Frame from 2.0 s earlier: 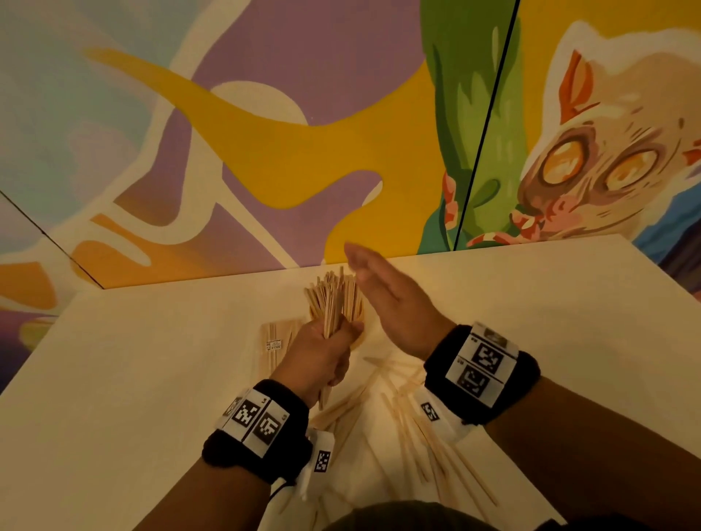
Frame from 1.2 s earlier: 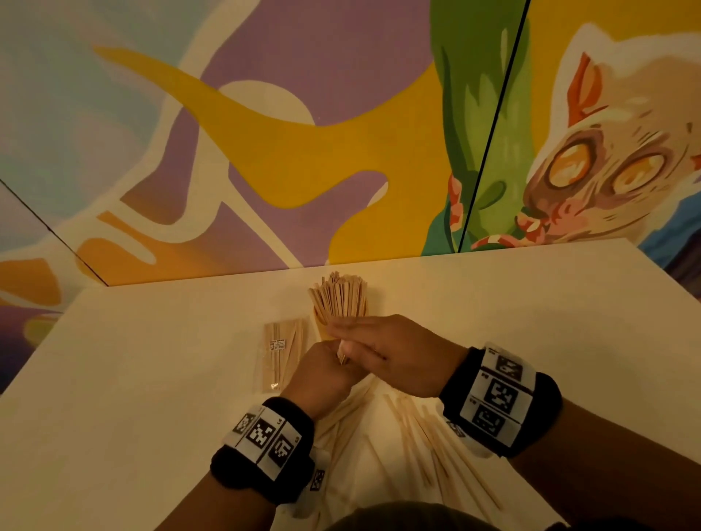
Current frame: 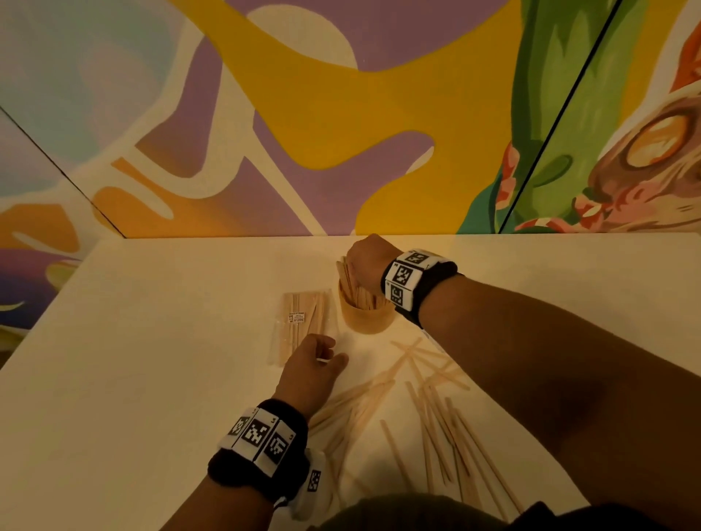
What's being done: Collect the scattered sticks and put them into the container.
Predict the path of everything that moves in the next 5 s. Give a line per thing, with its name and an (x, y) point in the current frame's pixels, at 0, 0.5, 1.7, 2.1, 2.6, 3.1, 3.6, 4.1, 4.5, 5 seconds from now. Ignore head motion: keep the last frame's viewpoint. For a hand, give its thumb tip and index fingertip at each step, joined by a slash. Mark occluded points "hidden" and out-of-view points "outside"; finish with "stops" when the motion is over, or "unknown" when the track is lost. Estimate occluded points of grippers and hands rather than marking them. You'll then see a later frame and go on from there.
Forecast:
bundle of wooden sticks: (449, 440) (449, 440) (415, 404) (409, 406) (420, 400) (443, 396) (441, 376) (406, 368) (394, 387) (373, 378)
left hand: (344, 349)/(336, 342) (355, 393)/(335, 376) (368, 423)/(347, 409) (364, 429)/(347, 415) (366, 435)/(352, 419) (380, 427)/(366, 415) (454, 463)/(448, 411) (423, 403)/(414, 433) (422, 407)/(402, 438) (401, 376)/(380, 399)
right hand: (353, 271)/(358, 279) (378, 299)/(379, 284) (434, 435)/(436, 415) (434, 436)/(437, 419) (450, 430)/(447, 403) (464, 423)/(471, 406) (429, 373)/(417, 390) (397, 372)/(402, 318) (411, 376)/(403, 317) (427, 408)/(426, 369)

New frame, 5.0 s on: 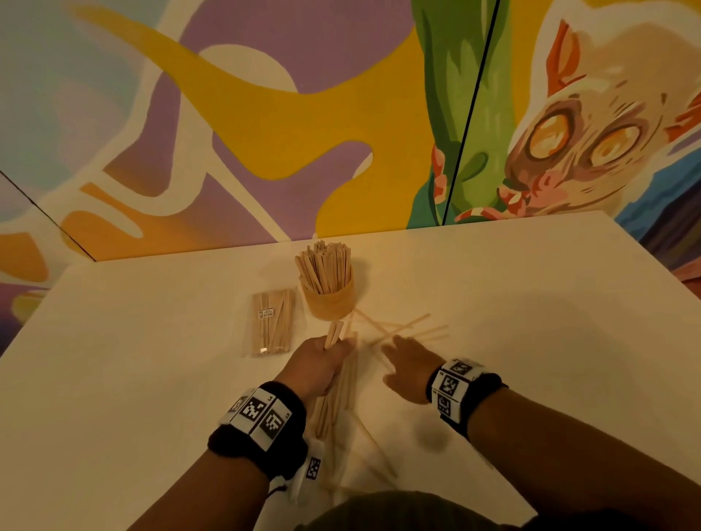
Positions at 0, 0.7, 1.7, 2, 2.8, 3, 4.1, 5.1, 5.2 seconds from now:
bundle of wooden sticks: (331, 344) (326, 336) (333, 338) (327, 342) (312, 379) (292, 380) (270, 314) (333, 348) (326, 350)
few wooden sticks: (422, 334) (392, 341) (387, 331) (396, 355) hidden hidden hidden hidden hidden
single wooden stick: (401, 328) (401, 328) (401, 328) (401, 328) (381, 340) (381, 359) hidden hidden hidden
left hand: (353, 338)/(335, 357) (344, 333)/(327, 350) (351, 337)/(338, 353) (356, 347)/(333, 358) (313, 336)/(323, 353) (298, 339)/(309, 355) (299, 288)/(300, 313) (344, 378)/(333, 387) (348, 367)/(337, 360)
right hand: (385, 373)/(384, 343) (417, 350)/(396, 326) (415, 357)/(410, 356) (395, 382)/(407, 380) (390, 353)/(376, 336) (399, 343)/(389, 337) (327, 314)/(298, 339) (315, 360)/(311, 358) (319, 345)/(315, 344)

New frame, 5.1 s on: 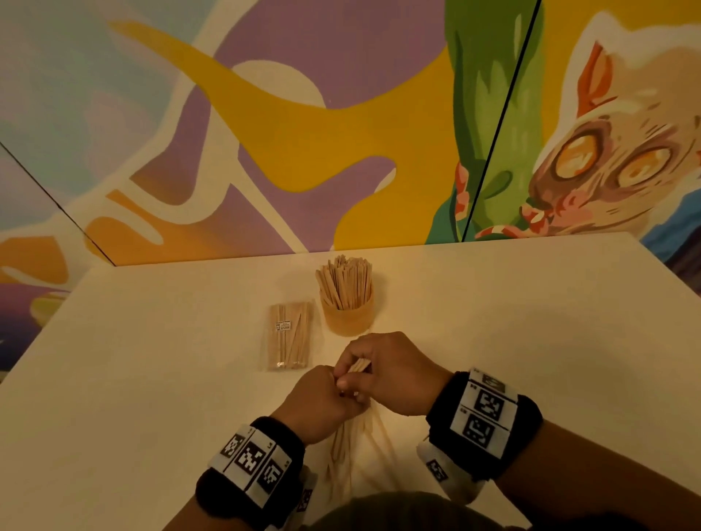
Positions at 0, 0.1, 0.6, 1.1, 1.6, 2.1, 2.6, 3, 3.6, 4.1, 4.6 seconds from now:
bundle of wooden sticks: (357, 369) (349, 370) (351, 271) hidden hidden hidden hidden hidden hidden hidden hidden
bundle of wooden sticks: (343, 440) (343, 440) (343, 440) (343, 440) (359, 404) (378, 407) (391, 395) (395, 376) (416, 348) (425, 338) (355, 392)
left hand: (367, 400)/(356, 410) (372, 389)/(360, 381) (342, 360)/(325, 343) (321, 382)/(318, 373) (334, 446)/(318, 408) (333, 429)/(329, 427) (356, 420)/(333, 412) (351, 509)/(355, 427) (388, 478)/(378, 463) (411, 453)/(388, 403) (332, 333)/(368, 355)
right hand: (340, 381)/(335, 379) (343, 366)/(339, 364) (357, 257)/(352, 263) (345, 284)/(337, 269) (381, 401)/(342, 386) (408, 406)/(402, 384) (413, 406)/(415, 390) (425, 394)/(421, 389) (436, 372)/(434, 361) (408, 344)/(403, 355) (351, 372)/(347, 392)

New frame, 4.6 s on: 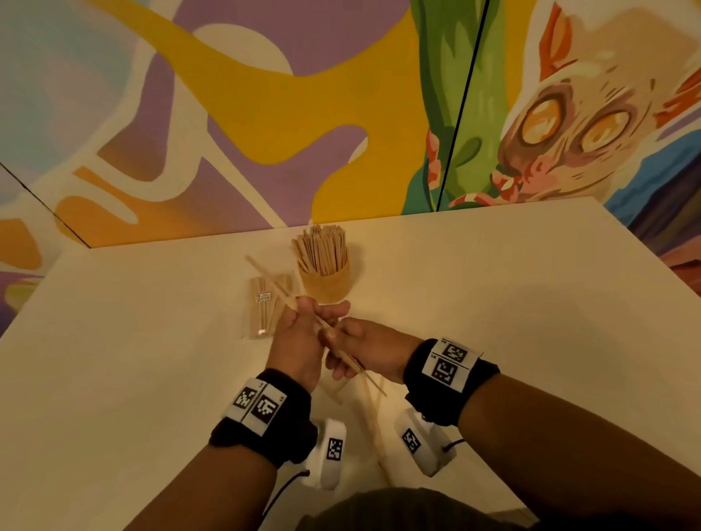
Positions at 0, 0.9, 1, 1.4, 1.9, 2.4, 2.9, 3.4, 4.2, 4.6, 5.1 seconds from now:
bundle of wooden sticks: (312, 319) (264, 301) (264, 307) (292, 334) (294, 332) (297, 329) (301, 331) (290, 338) (276, 329) (298, 324) (318, 320)
few wooden sticks: (375, 427) (372, 411) (372, 414) (377, 348) (378, 340) (371, 344) (348, 336) (311, 383) hidden hidden hidden
few wooden sticks: (332, 338) (332, 338) (332, 338) (332, 338) (332, 338) (332, 338) hidden hidden (316, 354) (328, 357) (331, 353)
left hand: (305, 292)/(339, 308) (290, 296)/(290, 327) (290, 305)/(290, 335) (310, 342)/(306, 363) (311, 345)/(309, 362) (313, 340)/(312, 358) (312, 335)/(322, 355) (303, 321)/(324, 350) (286, 351)/(279, 358) (311, 355)/(296, 364) (320, 350)/(306, 348)
right hand: (325, 327)/(322, 346) (365, 431)/(400, 417) (362, 442)/(394, 423) (389, 369)/(397, 363) (386, 366)/(394, 362) (386, 365)/(390, 362) (345, 339)/(357, 347) (305, 353)/(307, 359) (351, 341)/(323, 326) (340, 344)/(338, 335) (354, 348)/(350, 344)

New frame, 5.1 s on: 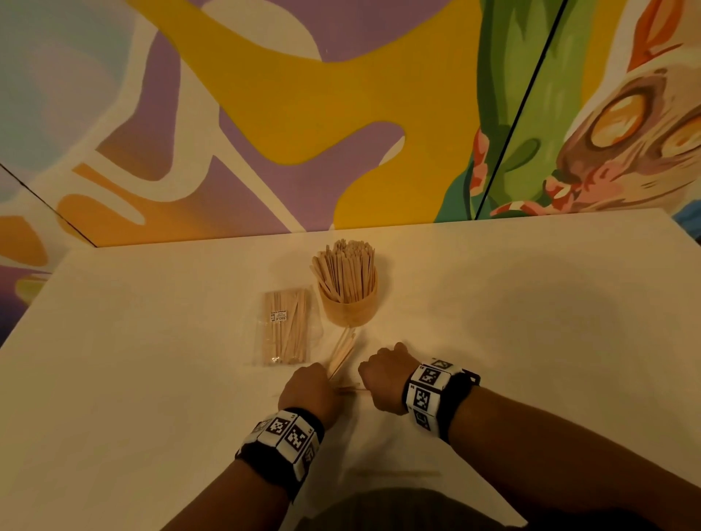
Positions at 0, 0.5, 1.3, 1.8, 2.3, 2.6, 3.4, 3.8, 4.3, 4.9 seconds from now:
bundle of wooden sticks: (341, 355) (334, 351) (346, 345) (328, 344) (315, 364) (316, 361) (259, 390) (289, 393) (319, 400) (311, 404)
few wooden sticks: (353, 389) (352, 386) (359, 369) (363, 386) (371, 345) (333, 420) hidden hidden hidden hidden
few wooden sticks: (392, 473) (392, 473) (392, 473) (392, 473) (392, 473) (392, 473) (392, 473) (392, 473) (392, 473) (372, 472)
left hand: (340, 386)/(325, 381) (323, 362)/(316, 366) (332, 362)/(334, 349) (323, 366)/(322, 363) (345, 385)/(324, 391) (348, 351)/(346, 380) (270, 376)/(280, 396) (308, 378)/(305, 400) (337, 392)/(329, 416) (330, 397)/(321, 423)
right hand: (380, 386)/(374, 378) (383, 389)/(376, 382) (380, 387)/(380, 362) (396, 396)/(392, 389) (380, 372)/(382, 369) (324, 385)/(322, 421) (344, 372)/(325, 342) (392, 419)/(379, 405) (414, 450)/(407, 438) (403, 468)/(400, 457)

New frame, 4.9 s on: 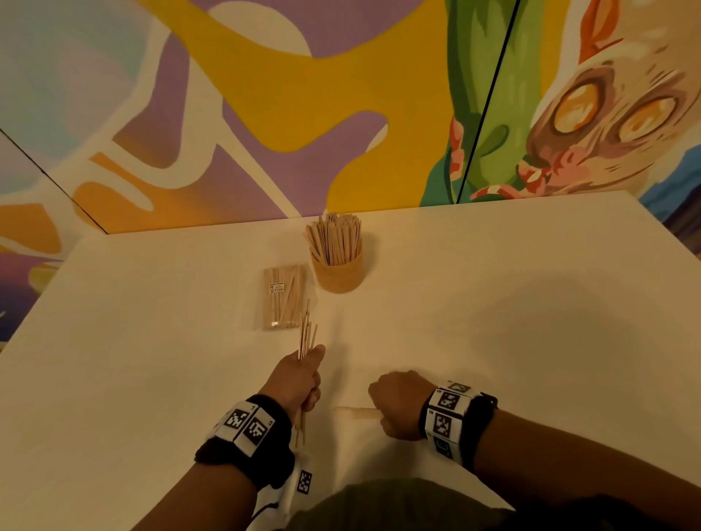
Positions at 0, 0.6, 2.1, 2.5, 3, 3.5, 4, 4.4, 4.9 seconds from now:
bundle of wooden sticks: (306, 350) (306, 352) (335, 318) (334, 321) (331, 326) (315, 272) (322, 252) (341, 221) (333, 237)
few wooden sticks: (360, 412) (358, 390) hidden hidden hidden hidden hidden hidden hidden
left hand: (322, 346)/(314, 365) (329, 346)/(315, 364) (355, 337)/(355, 351) (363, 338)/(368, 344) (359, 306)/(355, 325) (337, 250)/(350, 250) (348, 241)/(339, 257) (310, 255)/(288, 227) (325, 266)/(293, 236)
right hand: (388, 410)/(386, 404) (381, 397)/(380, 393) (334, 322)/(320, 274) (342, 337)/(324, 295) (350, 344)/(342, 302) (327, 298)/(317, 289) (328, 287)/(320, 284) (333, 223)/(339, 224) (326, 251)/(333, 239)

